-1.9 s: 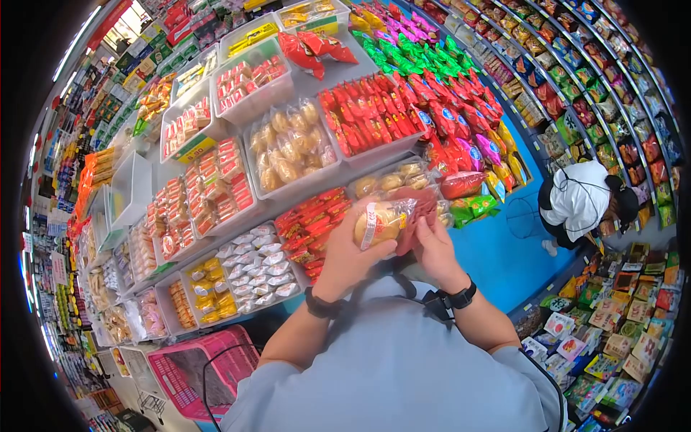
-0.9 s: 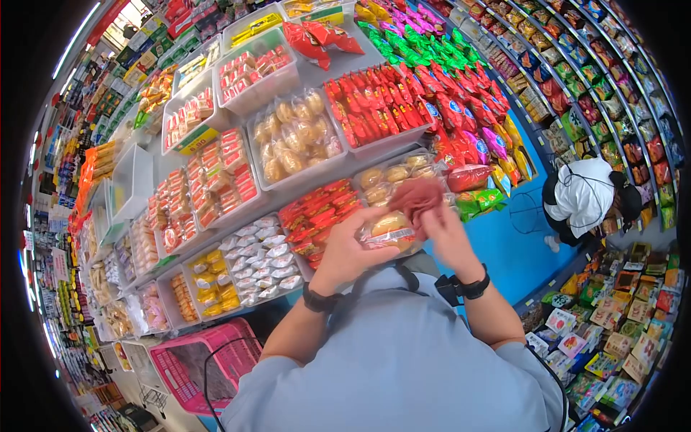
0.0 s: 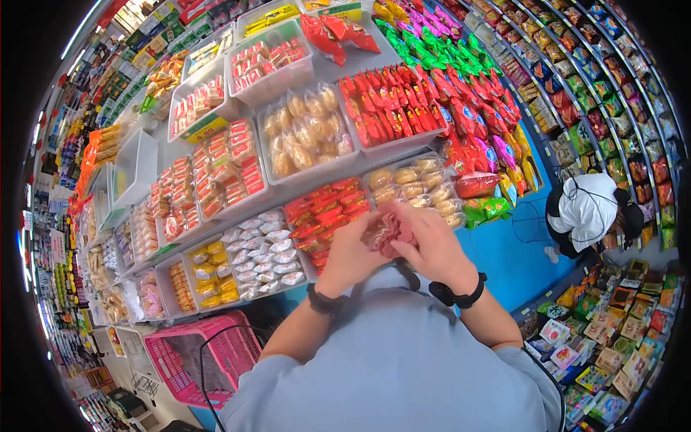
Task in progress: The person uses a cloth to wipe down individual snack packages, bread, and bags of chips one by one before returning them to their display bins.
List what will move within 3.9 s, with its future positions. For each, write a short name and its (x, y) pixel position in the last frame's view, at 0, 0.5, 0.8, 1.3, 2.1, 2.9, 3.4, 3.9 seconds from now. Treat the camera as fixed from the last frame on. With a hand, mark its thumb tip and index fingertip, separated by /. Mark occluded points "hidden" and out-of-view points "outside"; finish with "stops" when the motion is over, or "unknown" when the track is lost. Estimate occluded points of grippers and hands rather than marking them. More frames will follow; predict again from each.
dark red cloth: (393, 232) (427, 203) (420, 203) (410, 228) (450, 241) (490, 197) (506, 193) (505, 186)
bread bun in clear wrapper: (377, 232) (392, 223) (395, 217) (360, 192) (310, 142) (312, 133) (332, 127) (320, 132)
left hand: (398, 250)/(385, 216) (377, 223)/(373, 201) (376, 207)/(371, 196) (351, 170)/(346, 174) (328, 144)/(304, 138) (319, 136)/(318, 136) (334, 112)/(328, 114) (332, 137)/(327, 138)
right hand: (394, 245)/(394, 205) (442, 195)/(414, 188) (423, 200)/(392, 195) (418, 209)/(401, 211) (461, 226)/(447, 224) (497, 188)/(485, 187) (510, 179)/(500, 180) (506, 173)/(497, 172)

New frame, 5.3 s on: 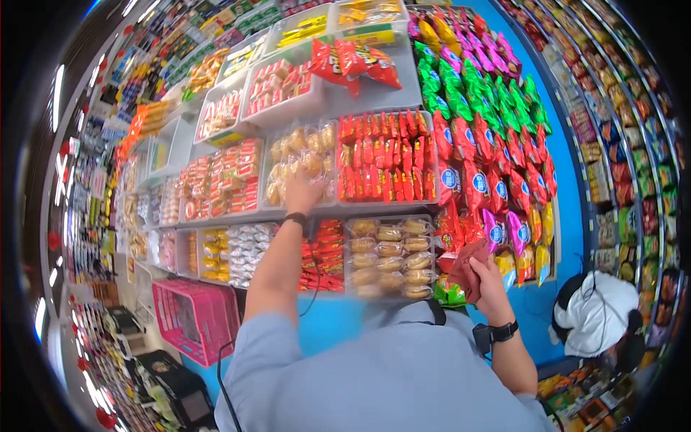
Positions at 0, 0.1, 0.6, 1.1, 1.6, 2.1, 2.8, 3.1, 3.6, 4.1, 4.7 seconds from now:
dark red cloth: (468, 270) (467, 272) (477, 280) (481, 276) (477, 272) (433, 271) (427, 287) (432, 287) (445, 283) (443, 283) (457, 276)
bread bun in clear wrapper: (312, 167) (312, 167) (318, 164) (308, 193) stops
left hand: (320, 181)/(306, 168) (314, 181)/(302, 164) (331, 176)/(315, 163) (341, 195)/(331, 193) (371, 223)/(367, 216) (426, 285)/(425, 265) (415, 289)/(423, 267) (421, 292)/(432, 268) (404, 273)/(402, 249) (399, 283)/(400, 272) (413, 276)/(415, 260)
right hand: (472, 259)/(467, 249) (470, 261)/(464, 253) (496, 263)/(478, 258) (500, 264)/(485, 257) (492, 270)/(485, 259) (456, 278)/(447, 251) (438, 307)/(438, 277) (446, 299)/(452, 290) (469, 290)/(470, 285) (497, 274)/(487, 266) (504, 268)/(496, 259)

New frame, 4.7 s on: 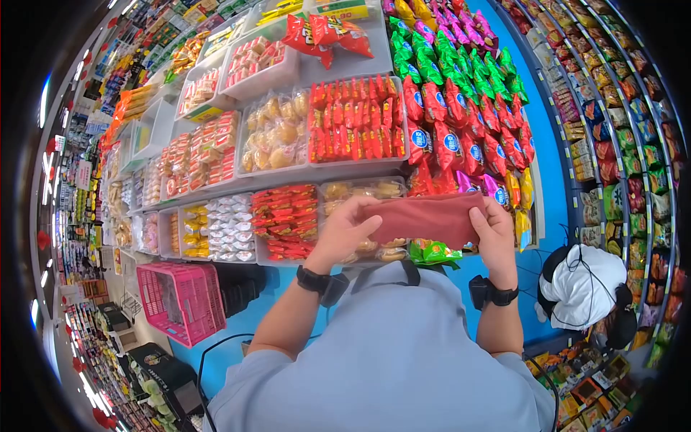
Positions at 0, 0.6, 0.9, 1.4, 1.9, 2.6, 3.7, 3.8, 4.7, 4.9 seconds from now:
dark red cloth: (423, 219) (423, 215) (421, 217) (419, 222) (423, 226) (414, 232) (403, 229) (406, 229) (353, 244) (303, 237)
left hand: (377, 220)/(379, 205) (365, 216)/(364, 214) (362, 214)/(360, 212) (365, 214)/(364, 203) (365, 210)/(362, 195) (364, 225)/(385, 221) (398, 225)/(401, 206) (397, 222)/(400, 207) (334, 228)/(338, 213) (278, 216)/(282, 207)
right hand: (472, 208)/(464, 201) (470, 213)/(471, 212) (468, 221)/(478, 220) (466, 227)/(471, 213) (472, 219)/(471, 210) (464, 218)/(465, 206) (425, 218)/(421, 211) (443, 204)/(443, 191) (363, 246)/(348, 217) (307, 240)/(302, 210)

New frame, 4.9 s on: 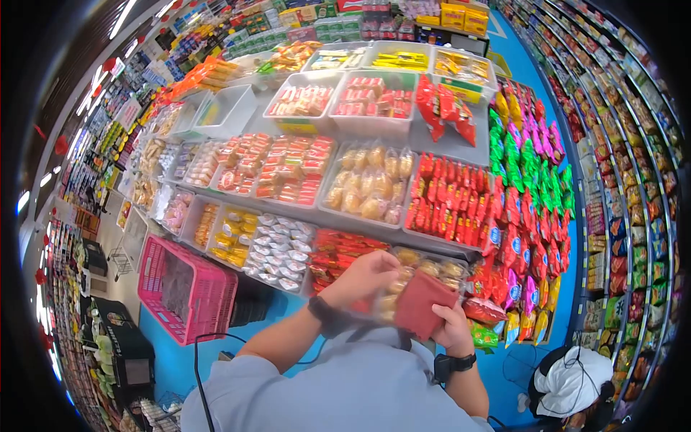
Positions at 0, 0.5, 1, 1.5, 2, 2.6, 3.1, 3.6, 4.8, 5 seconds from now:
dark red cloth: (424, 303) (330, 261) (364, 290) (387, 334) (389, 320) (330, 245) (346, 258) (377, 282) (384, 296) (386, 297)
snack cake with red and white label: hidden hidden (300, 106) (316, 104) (309, 103) (307, 245) (317, 258) (338, 269) (340, 278) (337, 277)
left hand: (397, 275)/(398, 267) (282, 218)/(282, 217) (306, 127)/(307, 128) (313, 109)/(309, 115) (303, 103)/(306, 106) (316, 241)/(322, 245) (319, 258)/(321, 262) (335, 275)/(335, 260) (335, 288)/(340, 262) (332, 289)/(338, 262)
right hand: (434, 309)/(425, 278) (330, 265)/(336, 242) (363, 293)/(376, 279) (386, 336)/(405, 324) (392, 323)/(407, 310) (313, 272)/(320, 241) (333, 282)/(346, 252) (361, 286)/(390, 269) (367, 298)/(393, 285) (375, 300)/(399, 288)

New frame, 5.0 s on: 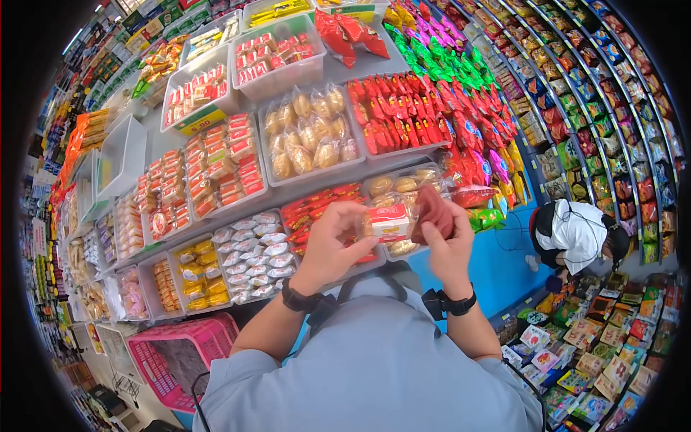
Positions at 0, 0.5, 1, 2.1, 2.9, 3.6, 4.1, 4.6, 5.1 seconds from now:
dark red cloth: (432, 214) (425, 213) (432, 218) (410, 223) (384, 236) (409, 219) (400, 224) (397, 215) (397, 212)
snack cake with red and white label: (388, 220) (392, 220) (390, 223) (381, 222) (368, 243) (379, 219) (376, 217) (377, 214) (359, 209)
left hand: (376, 242)/(364, 210) (378, 241)/(368, 208) (396, 248)/(388, 202) (386, 241)/(384, 209) (385, 260)/(379, 236) (382, 230)/(367, 193) (368, 226)/(360, 198) (371, 222)/(373, 211) (366, 211)/(358, 195)
right hand: (425, 223)/(436, 199) (419, 229)/(427, 198) (431, 221)/(439, 204) (415, 232)/(412, 206) (392, 244)/(392, 222) (420, 223)/(400, 197) (416, 214)/(390, 191) (397, 214)/(394, 185) (400, 216)/(402, 190)

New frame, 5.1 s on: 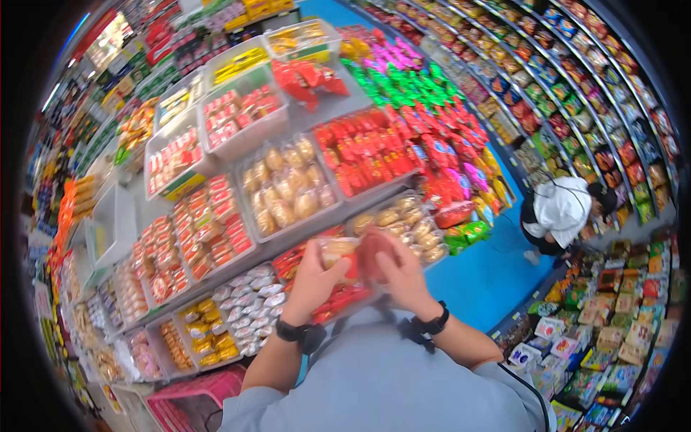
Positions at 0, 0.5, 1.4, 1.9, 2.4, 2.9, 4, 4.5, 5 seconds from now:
dark red cloth: (375, 255) (353, 258) (398, 281) (399, 283) (370, 260) (377, 275) (475, 230) stops
snack cake with red and white label: (340, 257) (339, 245) (174, 147) (189, 151) (189, 151) (189, 151) hidden hidden hidden
left hand: (346, 259)/(338, 243) (338, 264)/(337, 236) (177, 151)/(171, 153) (193, 185)/(184, 184) (334, 271)/(335, 255) (353, 276)/(353, 267) (464, 228)/(458, 234) (449, 232)/(448, 234) (463, 237)/(443, 221)
right hand: (378, 259)/(376, 233) (358, 281)/(344, 257) (402, 289)/(398, 278) (404, 286)/(399, 271) (389, 242)/(368, 235) (385, 256)/(367, 252) (485, 231)/(476, 221) (482, 246)/(464, 224) (475, 222)/(462, 212)

